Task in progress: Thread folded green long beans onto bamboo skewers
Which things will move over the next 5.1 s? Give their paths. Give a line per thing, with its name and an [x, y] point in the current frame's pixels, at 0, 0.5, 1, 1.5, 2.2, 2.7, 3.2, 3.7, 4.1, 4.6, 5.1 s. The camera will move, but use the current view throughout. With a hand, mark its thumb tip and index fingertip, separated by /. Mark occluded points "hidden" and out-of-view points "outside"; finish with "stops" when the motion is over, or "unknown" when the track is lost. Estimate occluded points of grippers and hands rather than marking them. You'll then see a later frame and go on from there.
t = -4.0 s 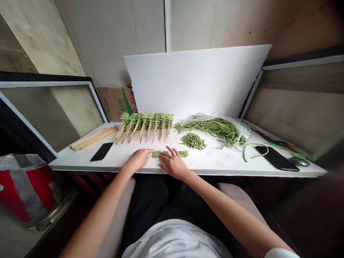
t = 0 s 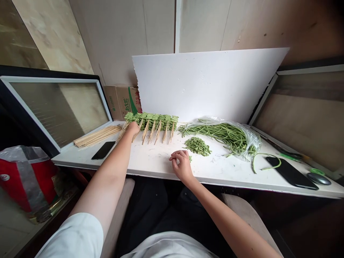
thin bamboo skewer: hidden hidden hidden hidden [101, 127] [161, 148] [171, 148] [162, 142] [163, 142] [167, 140] [171, 139]
short green bean piece: hidden hidden hidden hidden hidden hidden hidden hidden [187, 156] [188, 150] [200, 133]
right hand: [175, 158]/[170, 161] [174, 159]/[169, 162] [173, 159]/[168, 162] [170, 159]/[166, 162] [169, 160]/[165, 161] [173, 143]/[171, 140] [178, 143]/[173, 148] [189, 150]/[185, 151] [188, 156]/[186, 157] [189, 149]/[187, 151] [201, 132]/[198, 131]

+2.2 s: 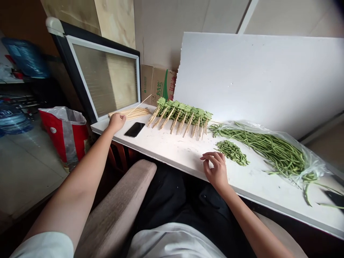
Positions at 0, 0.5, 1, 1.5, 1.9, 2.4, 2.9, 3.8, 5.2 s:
thin bamboo skewer: [137, 107] [205, 146] [219, 150] [204, 139] [206, 139] [214, 139] [225, 140] [227, 140] [233, 140]
short green bean piece: hidden hidden hidden hidden [223, 161] [229, 155] [268, 143] [271, 143] [279, 140]
left hand: [126, 118]/[126, 119] [188, 143]/[186, 145] [213, 153]/[213, 152] [192, 139]/[191, 139] [192, 139]/[191, 139] [197, 140]/[197, 140] [202, 141]/[204, 140] [204, 143]/[205, 142] [206, 142]/[206, 142]
right hand: [206, 160]/[201, 160] [227, 146]/[217, 141] [235, 147]/[221, 151] [229, 156]/[223, 156] [224, 161]/[220, 162] [231, 154]/[227, 156] [274, 142]/[264, 140] [277, 142]/[264, 140] [281, 142]/[273, 143]

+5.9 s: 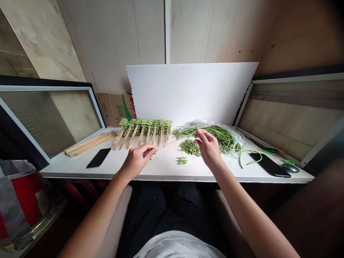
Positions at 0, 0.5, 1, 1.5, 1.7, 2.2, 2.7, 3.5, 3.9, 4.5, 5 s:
thin bamboo skewer: [174, 141] [175, 142] [175, 145] [176, 148] [177, 149] [172, 146] [167, 147] [169, 142] [171, 143] [171, 144] [168, 144]
short green bean piece: [197, 132] [198, 132] [192, 137] [183, 143] [179, 146] [173, 145] [167, 147] [167, 144] [169, 144] [168, 145] [166, 145]
short green bean piece: hidden hidden hidden hidden hidden hidden [182, 158] [192, 134] [192, 136] [192, 138] [189, 138]
left hand: [156, 151]/[156, 149] [157, 150]/[157, 153] [159, 151]/[158, 156] [167, 154]/[164, 164] [170, 155]/[165, 165] [165, 153]/[165, 156] [158, 151]/[157, 155] [154, 148]/[156, 151] [154, 148]/[157, 151] [152, 149]/[156, 150] [144, 152]/[153, 149]
right hand: [198, 131]/[196, 133] [198, 131]/[197, 132] [191, 138]/[191, 138] [182, 144]/[184, 146] [179, 146]/[180, 148] [176, 148]/[175, 144] [184, 159]/[183, 160] [192, 136]/[190, 136] [193, 136]/[190, 136] [192, 137]/[191, 138] [188, 139]/[189, 141]

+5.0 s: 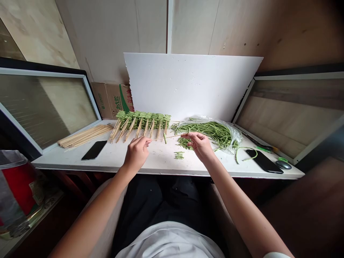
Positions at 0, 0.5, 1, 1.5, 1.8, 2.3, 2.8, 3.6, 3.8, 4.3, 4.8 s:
thin bamboo skewer: [167, 138] [167, 138] [168, 140] [169, 142] [171, 144] [165, 138] [163, 137] [168, 138] stops
short green bean piece: [164, 138] [164, 139] [166, 141] [168, 142] [171, 144] [165, 138] [162, 137] [165, 139] stops
short green bean piece: [189, 133] [187, 133] [182, 137] [176, 140] [173, 143] [167, 138] [165, 137] [167, 139] stops
short green bean piece: hidden hidden hidden hidden hidden hidden [181, 152] [189, 134] stops
left hand: [142, 145]/[151, 143] [140, 146]/[151, 143] [141, 145]/[151, 145] [143, 147]/[153, 147] [145, 150]/[156, 149] [147, 142]/[152, 143] [148, 142]/[151, 143] [149, 142]/[153, 143] [150, 143]/[154, 144] [148, 144]/[154, 145] [143, 146]/[152, 146]
right hand: [188, 133]/[188, 135] [186, 135]/[186, 136] [182, 137]/[183, 141] [175, 141]/[176, 144] [172, 144]/[173, 148] [179, 138]/[175, 139] [183, 151]/[181, 152] [191, 133]/[189, 134] [191, 133]/[188, 134] [190, 134]/[188, 134] [188, 135]/[188, 136]

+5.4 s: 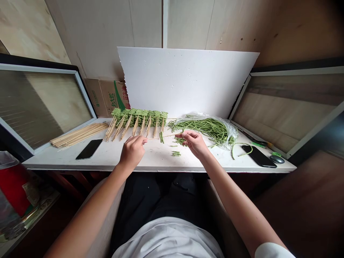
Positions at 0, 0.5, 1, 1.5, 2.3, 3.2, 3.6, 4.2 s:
short green bean piece: [183, 133] [183, 132] [169, 137] [161, 135] [161, 137] stops
short green bean piece: hidden hidden hidden [192, 135] [197, 134] [186, 129] stops
left hand: [137, 145]/[147, 143] [138, 147]/[148, 146] [142, 144]/[149, 144] [144, 141]/[147, 143] [146, 142]/[148, 144] [146, 140]/[149, 142] [146, 141]/[150, 142] [142, 143]/[148, 144]
right hand: [182, 134]/[182, 136] [183, 133]/[182, 134] [170, 141]/[170, 141] [189, 134]/[190, 136] [197, 131]/[197, 133] [189, 128]/[184, 129] [188, 128]/[183, 129] [186, 130]/[184, 132]

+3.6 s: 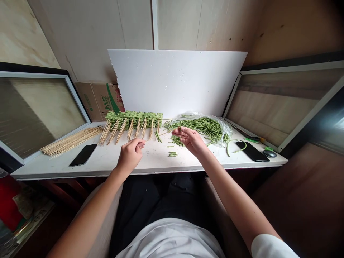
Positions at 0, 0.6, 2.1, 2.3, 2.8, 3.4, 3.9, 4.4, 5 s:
thin bamboo skewer: [159, 135] [159, 137] [163, 142] [162, 141] [157, 137] [156, 136] [159, 135] stops
short green bean piece: [157, 137] [156, 139] [162, 142] [161, 141] [156, 137] [154, 137] [156, 136] stops
short green bean piece: [158, 137] [158, 139] [163, 142] [163, 141] [157, 137] [155, 137] [158, 136] stops
short green bean piece: [159, 136] [159, 138] [165, 142] [164, 140] [159, 137] [156, 136] [159, 135] stops
short green bean piece: [180, 130] [179, 131] [166, 141] [165, 140] [160, 137] [157, 136] [160, 135] stops
short green bean piece: hidden hidden hidden hidden [171, 145] [173, 136] [179, 129] stops
left hand: [141, 143]/[145, 144] [137, 146]/[144, 146] [138, 151]/[149, 149] [139, 149]/[149, 148] [139, 144]/[145, 145] [139, 143]/[143, 144] [140, 143]/[145, 144] [141, 145]/[147, 146] [140, 146]/[146, 147]
right hand: [182, 128]/[177, 129] [180, 130]/[178, 132] [165, 141]/[165, 144] [166, 141]/[165, 141] [172, 146]/[169, 145] [173, 135]/[174, 138] [180, 127]/[177, 130] stops

